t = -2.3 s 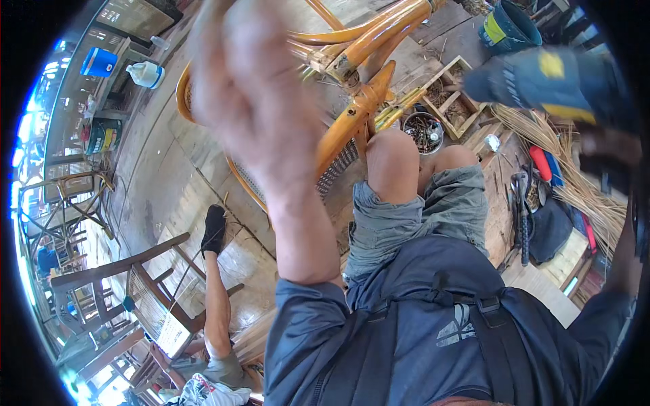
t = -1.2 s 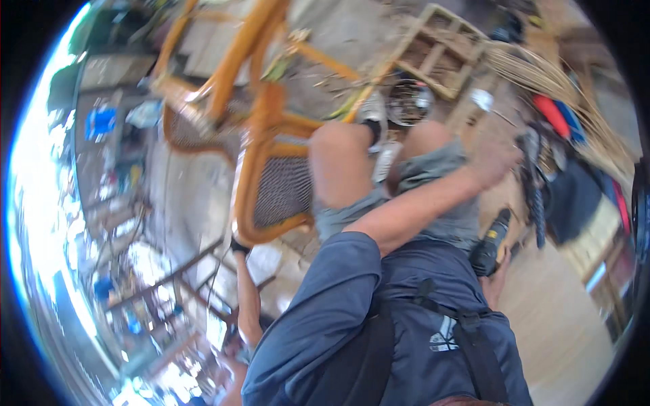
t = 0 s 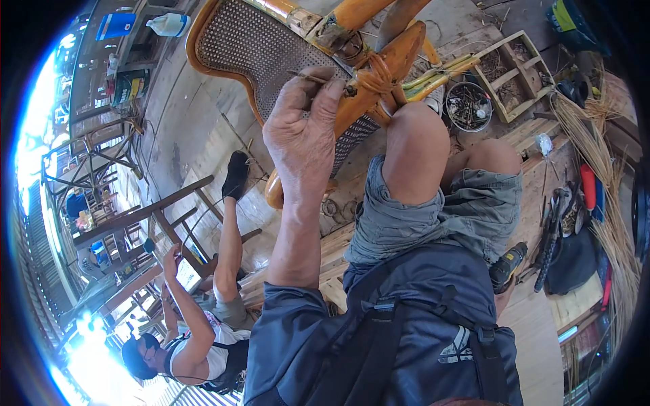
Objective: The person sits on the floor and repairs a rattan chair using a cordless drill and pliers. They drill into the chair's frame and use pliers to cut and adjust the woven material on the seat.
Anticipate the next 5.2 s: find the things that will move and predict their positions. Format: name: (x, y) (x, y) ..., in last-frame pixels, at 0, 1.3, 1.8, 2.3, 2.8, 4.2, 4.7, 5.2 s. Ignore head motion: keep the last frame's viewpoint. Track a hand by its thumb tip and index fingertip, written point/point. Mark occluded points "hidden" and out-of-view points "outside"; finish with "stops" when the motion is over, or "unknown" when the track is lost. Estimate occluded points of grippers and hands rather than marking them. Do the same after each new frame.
cordless drill: (507, 266) (513, 259) (514, 258) (513, 258) (523, 270) (547, 28) outside outside
long metal nail: (313, 79) (353, 69) (353, 66) (354, 72) (276, 75) hidden hidden hidden
left hand: (336, 85)/(333, 77) (360, 84)/(355, 69) (356, 82)/(353, 70) (355, 87)/(352, 75) (282, 77)/(290, 66) unknown
right hand: (495, 283)/(514, 276) (520, 305)/(538, 297) (506, 290)/(525, 282) (501, 286)/(521, 278) (509, 283)/(527, 275) (611, 196)/(606, 130) (478, 160)/(512, 98) (474, 139)/(501, 63)

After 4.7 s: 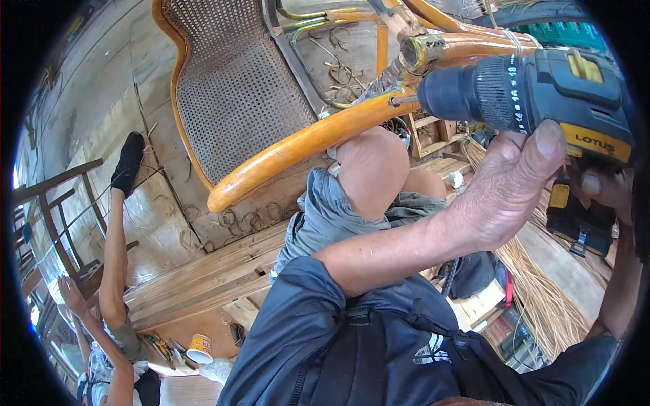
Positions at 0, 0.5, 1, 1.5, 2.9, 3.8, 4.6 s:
cordless drill: (564, 112) (582, 79) (548, 72) (549, 58) (543, 342) (554, 95) (519, 123)
right hand: (515, 193)/(519, 157) (537, 184)/(538, 144) (563, 139)/(546, 111) (551, 129)/(543, 104) (549, 287)/(616, 253) unknown

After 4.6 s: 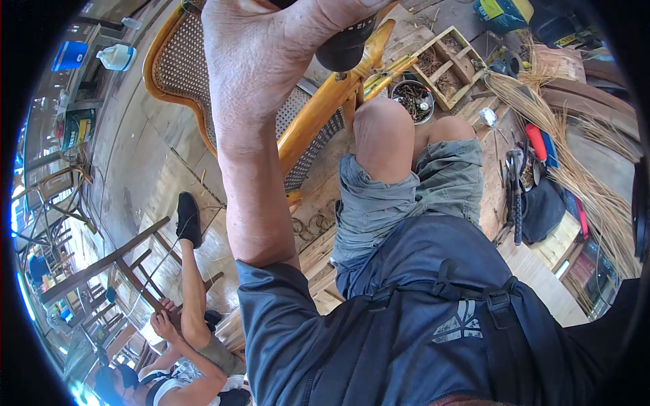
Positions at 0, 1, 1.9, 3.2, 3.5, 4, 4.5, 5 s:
cordless drill: (350, 36) (372, 10) (336, 24) outside outside (311, 4) (359, 1) outside
left hand: outside (435, 12)/outside outside (382, 36)/outside (441, 19)/outside (342, 11)/outside (383, 19)/outside (354, 68)/(316, 1)

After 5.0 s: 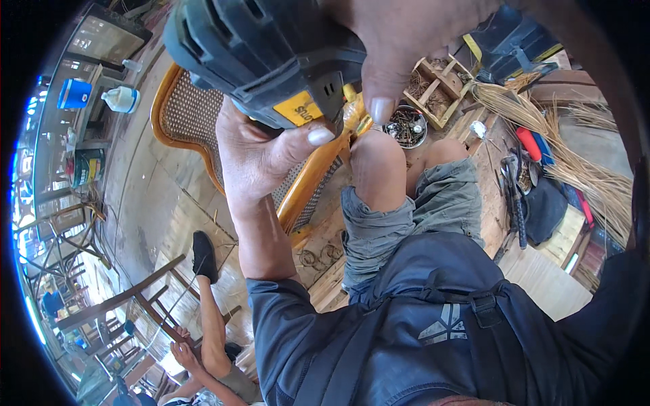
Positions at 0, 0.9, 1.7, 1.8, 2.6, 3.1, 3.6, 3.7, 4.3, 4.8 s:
cordless drill: (295, 66) (583, 135) (507, 181) (503, 177) (490, 167) (496, 174) (506, 176) (498, 175) stops
long metal nail: hidden hidden (480, 257) (480, 257) hidden hidden hidden hidden (290, 132) (293, 128)
left hand: (332, 130)/(296, 67) (553, 163)/(570, 105) (474, 230)/(472, 228) (475, 243)/(472, 241) (467, 259)/(468, 259) (481, 258)/(487, 256) (479, 257)/(480, 256) (489, 255)/(490, 254) (298, 130)/(296, 126) (304, 143)/(269, 128)

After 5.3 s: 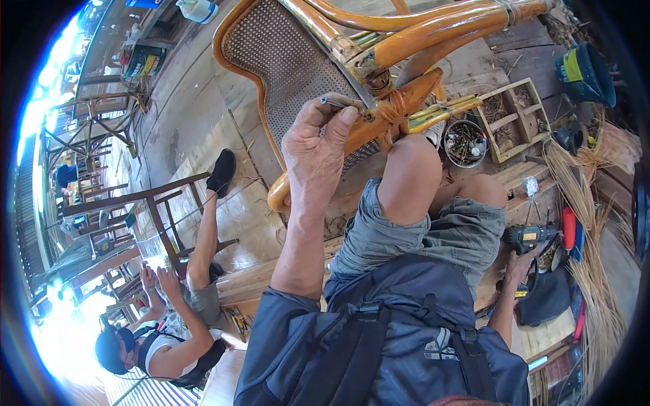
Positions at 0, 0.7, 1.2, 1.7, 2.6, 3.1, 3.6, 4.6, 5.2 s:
hammer with dark patterned grip: (508, 282) (508, 282) (508, 282) (508, 282) (508, 282) (508, 282) (511, 274) (547, 338) (565, 191)
long metal nail: (340, 105) (381, 136) (351, 118) (342, 109) hidden hidden hidden hidden (351, 106)
left hand: (350, 112)/(346, 102) (389, 135)/(388, 138) (359, 124)/(352, 117) (349, 113)/(345, 107) (319, 90)/(319, 88) (327, 82)/(317, 79) (324, 84)/(316, 82) (331, 101)/(341, 85) (362, 109)/(359, 102)
right hand: (515, 252)/(541, 245) (514, 250)/(540, 246) (513, 249)/(539, 244) (513, 251)/(539, 247) (471, 308)/(475, 307) (468, 309)/(478, 310) (492, 313)/(499, 308) (523, 371)/(526, 369) (521, 249)/(525, 211)

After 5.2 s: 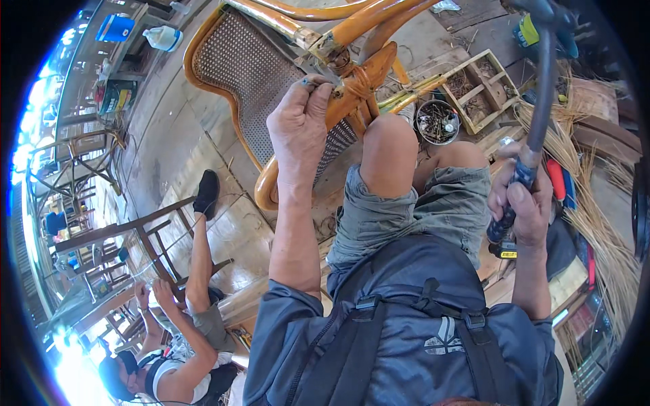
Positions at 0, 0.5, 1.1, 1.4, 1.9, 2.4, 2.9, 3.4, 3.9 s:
hammer with dark patterned grip: (537, 122) (438, 111) (427, 92) (451, 73) (440, 77) (414, 88) (405, 105) (535, 137) (476, 255)
long metal nail: (317, 86) (332, 81) (334, 76) (335, 77) (335, 78) (333, 80) (335, 82) (331, 80) hidden
left hand: (327, 88)/(324, 83) (338, 89)/(335, 80) (343, 89)/(335, 82) (342, 88)/(335, 78) (343, 91)/(335, 84) (342, 88)/(334, 82) (342, 90)/(333, 87) (323, 87)/(318, 73) (324, 79)/(319, 74)
right hand: (510, 185)/(503, 150) (465, 175)/(469, 165) (449, 154)/(462, 153) (456, 143)/(463, 143) (454, 144)/(459, 137) (453, 133)/(467, 140) (445, 145)/(467, 153) (529, 177)/(517, 180) (467, 272)/(472, 273)

